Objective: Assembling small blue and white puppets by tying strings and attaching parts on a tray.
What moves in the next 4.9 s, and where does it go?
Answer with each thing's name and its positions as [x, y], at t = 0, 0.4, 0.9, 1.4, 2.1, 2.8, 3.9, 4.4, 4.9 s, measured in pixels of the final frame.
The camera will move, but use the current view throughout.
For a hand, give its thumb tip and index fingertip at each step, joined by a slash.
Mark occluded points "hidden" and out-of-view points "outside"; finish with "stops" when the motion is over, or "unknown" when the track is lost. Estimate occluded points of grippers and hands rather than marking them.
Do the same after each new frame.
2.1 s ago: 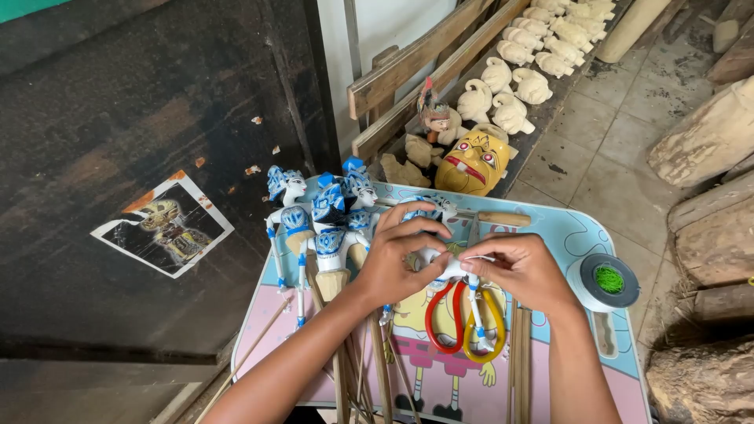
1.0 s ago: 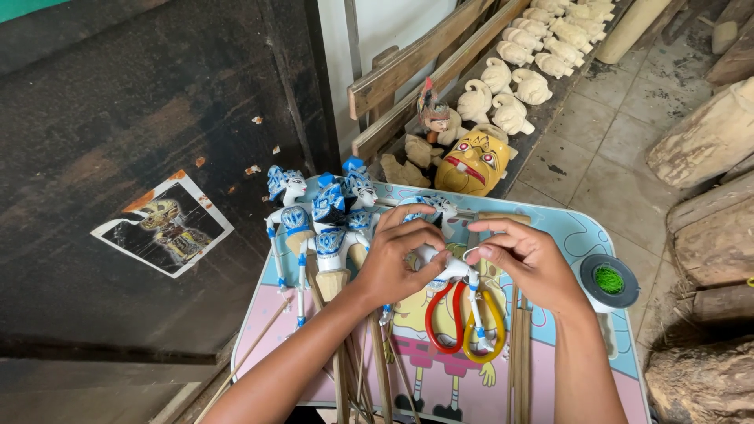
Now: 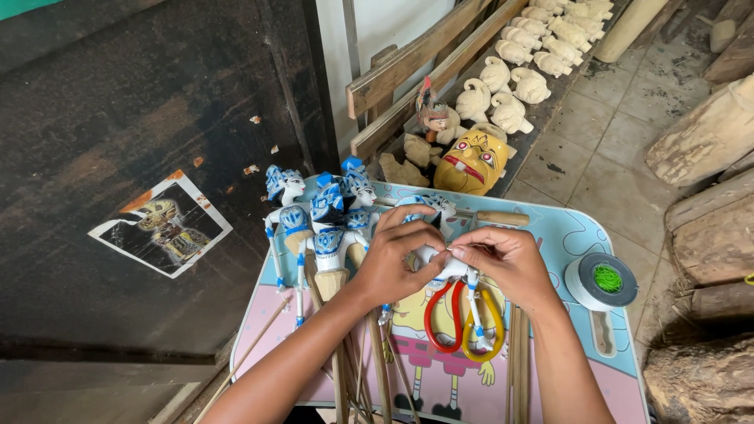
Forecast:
white string: [449, 250] [450, 251] [451, 254] [457, 254] [442, 250] [450, 237] [462, 232] [450, 243] [456, 248]
left hand: [444, 254]/[443, 254] [444, 253]/[449, 240] [448, 257]/[451, 252] [448, 257]/[451, 259] [433, 251]/[432, 253] [404, 222]/[414, 229] [386, 212]/[398, 219] [446, 245]/[441, 244] [452, 254]/[449, 257]
right hand: [458, 251]/[453, 241] [457, 254]/[451, 221] [455, 257]/[449, 226] [457, 259]/[449, 229] [458, 255]/[451, 233] [490, 235]/[485, 255] [553, 202]/[539, 234] [461, 240]/[458, 245] [458, 255]/[449, 250]

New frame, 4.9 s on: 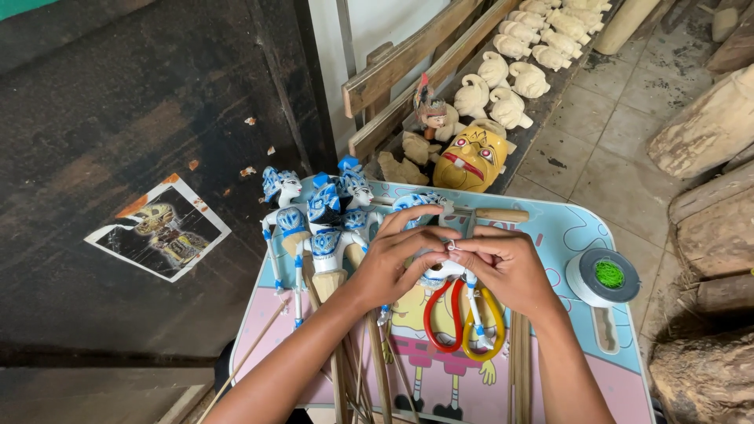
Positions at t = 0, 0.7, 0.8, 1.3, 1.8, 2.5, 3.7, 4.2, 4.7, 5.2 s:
white string: [452, 246] [453, 252] [453, 253] [450, 246] [460, 240] [445, 249] [447, 231] [453, 247] [465, 223] [451, 242]
left hand: [448, 253]/[445, 256] [446, 252]/[444, 251] [449, 255]/[448, 256] [436, 242]/[438, 245] [435, 239]/[435, 244] [440, 254]/[444, 250] [421, 228]/[423, 229] [447, 252]/[447, 253] [435, 244]/[435, 248] [440, 247]/[441, 247]
right hand: [455, 253]/[446, 248] [456, 256]/[447, 247] [455, 258]/[447, 250] [464, 255]/[455, 243] [476, 235]/[471, 231] [451, 253]/[437, 242] [472, 240]/[463, 229] [457, 246]/[455, 242] [482, 224]/[480, 214] [449, 244]/[443, 235]

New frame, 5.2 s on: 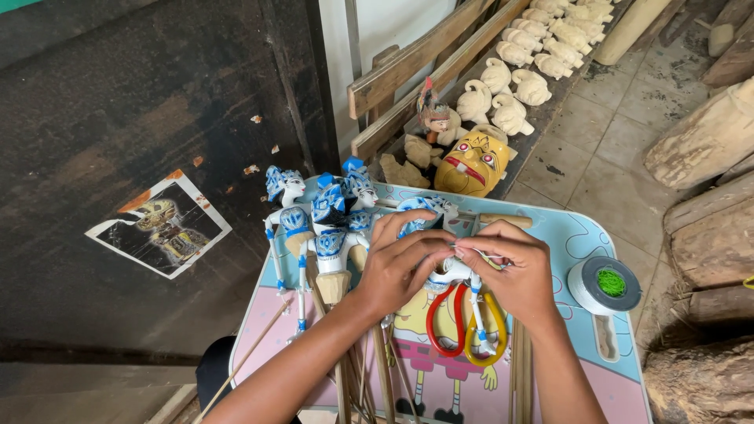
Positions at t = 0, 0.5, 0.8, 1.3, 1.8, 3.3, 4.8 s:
white string: [459, 247] [455, 239] [458, 235] [462, 232] [455, 246] stops
left hand: [449, 252]/[449, 252] [440, 241]/[442, 243] [435, 236]/[436, 238] [436, 237]/[438, 240] [453, 253]/[454, 254] [449, 251]/[452, 250] [449, 253]/[454, 232]
right hand: [457, 249]/[452, 239] [469, 243]/[465, 233] [482, 234]/[480, 232] [491, 230]/[488, 232] [459, 248]/[459, 243] [468, 248]/[465, 242] [462, 251]/[456, 248]

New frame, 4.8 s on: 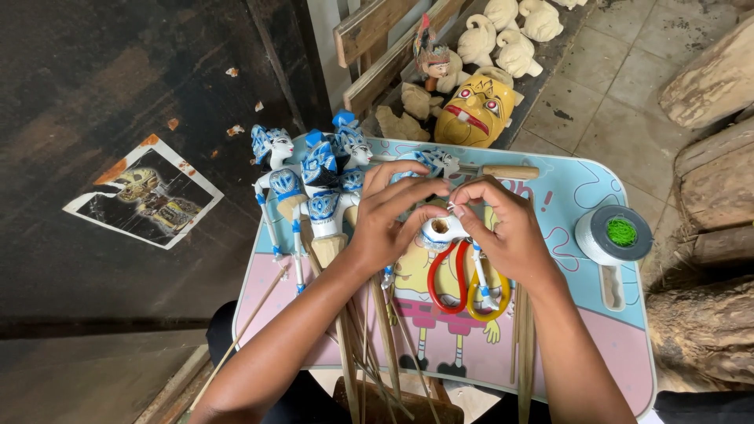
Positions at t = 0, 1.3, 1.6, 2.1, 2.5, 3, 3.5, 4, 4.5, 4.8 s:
white string: [451, 206] [446, 204] [443, 197] [438, 192] [447, 192] stops
left hand: [446, 210]/[451, 187] [439, 202]/[445, 198] [431, 194]/[435, 190] [423, 187]/[422, 183] [433, 194]/[432, 193] [437, 198]/[442, 199] [441, 200]/[440, 191] [437, 197]/[439, 194] stops
right hand: [460, 207]/[453, 203] [461, 208]/[450, 202] [457, 203]/[449, 196] [456, 200]/[447, 194] [456, 200]/[448, 197] [452, 199]/[446, 189] [458, 192]/[451, 190] [452, 196]/[445, 191] stops

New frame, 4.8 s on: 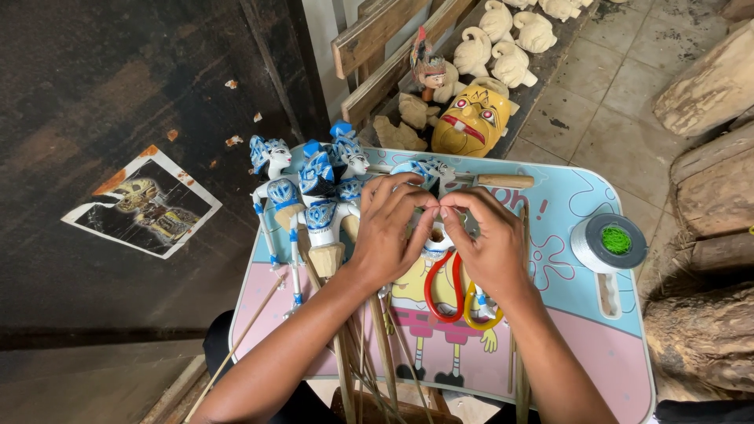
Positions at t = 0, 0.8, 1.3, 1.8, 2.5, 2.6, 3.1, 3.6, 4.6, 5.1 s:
left hand: [432, 209]/[434, 207] [436, 214]/[441, 212] [443, 217]/[442, 208] [434, 214]/[437, 212] [442, 217]/[449, 205] [440, 216]/[449, 205] [435, 212]/[442, 208] [438, 215]/[444, 211] stops

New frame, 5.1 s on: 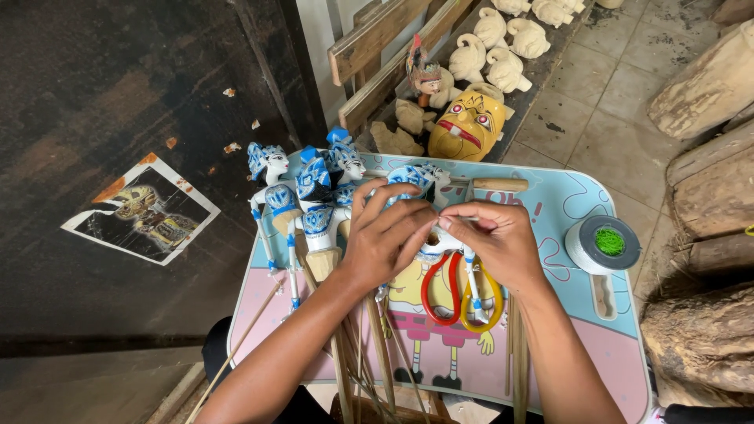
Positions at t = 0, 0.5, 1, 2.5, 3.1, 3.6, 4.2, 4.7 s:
white string: [441, 218] [444, 215] hidden [395, 221] [402, 228] [470, 214] [492, 208] [441, 219]
left hand: [432, 221]/[438, 220] [423, 214]/[429, 212] [407, 248]/[438, 207] [393, 206]/[398, 209] [398, 214]/[403, 212] [390, 210]/[394, 211] [383, 208]/[387, 213] [385, 197]/[392, 203]
right hand: [443, 224]/[436, 215] [449, 229]/[439, 196] [438, 247]/[432, 222] [439, 246]/[425, 231] [429, 252]/[419, 243] [513, 186]/[506, 185] [579, 177]/[564, 173] [460, 205]/[459, 198]

